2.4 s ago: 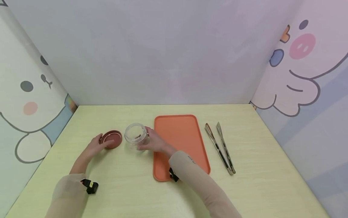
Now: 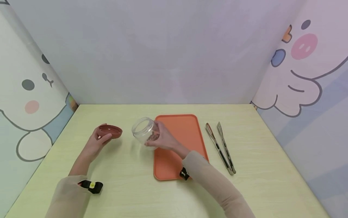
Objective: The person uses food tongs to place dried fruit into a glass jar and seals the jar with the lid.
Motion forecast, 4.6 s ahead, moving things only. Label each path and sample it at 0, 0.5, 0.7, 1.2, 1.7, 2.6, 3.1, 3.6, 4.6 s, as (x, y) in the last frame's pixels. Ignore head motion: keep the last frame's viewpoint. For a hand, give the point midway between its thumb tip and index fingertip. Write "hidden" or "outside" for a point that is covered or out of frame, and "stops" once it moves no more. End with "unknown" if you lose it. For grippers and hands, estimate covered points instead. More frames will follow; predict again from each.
clear glass jar: (146, 133) (147, 136) (148, 137) (149, 140) (149, 141) (153, 141) (156, 142) stops
red-brown jar lid: (110, 131) (115, 132) (119, 133) (130, 137) (135, 139) (141, 140) (144, 141) stops
left hand: (105, 129) (112, 129) (116, 130) (129, 134) (133, 135) (140, 138) (143, 139) (145, 141) (143, 137)
right hand: (147, 133) (148, 137) (148, 138) (147, 142) (147, 142) (152, 143) (154, 143) stops

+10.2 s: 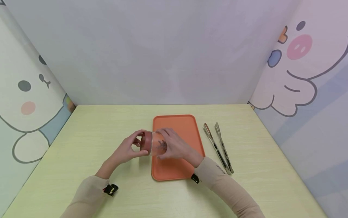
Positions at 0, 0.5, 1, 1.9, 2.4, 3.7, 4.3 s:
clear glass jar: (158, 144) (159, 143) (160, 141) (159, 142) (156, 144) (145, 149) (138, 145)
red-brown jar lid: (147, 143) (148, 142) (150, 137) (151, 133) (150, 133) (143, 138) (135, 134)
left hand: (146, 143) (144, 142) (143, 142) (145, 140) (143, 138) (133, 141) (126, 137)
right hand: (156, 146) (156, 145) (158, 142) (158, 139) (157, 136) (149, 140) (141, 136)

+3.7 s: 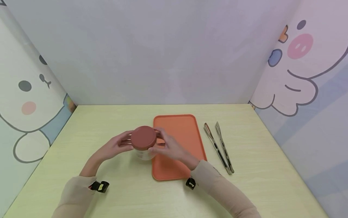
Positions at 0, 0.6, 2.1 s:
clear glass jar: (145, 149) (138, 145) (136, 146)
red-brown jar lid: (144, 137) (136, 134) (134, 135)
left hand: (134, 141) (126, 137) (125, 138)
right hand: (149, 140) (141, 135) (138, 136)

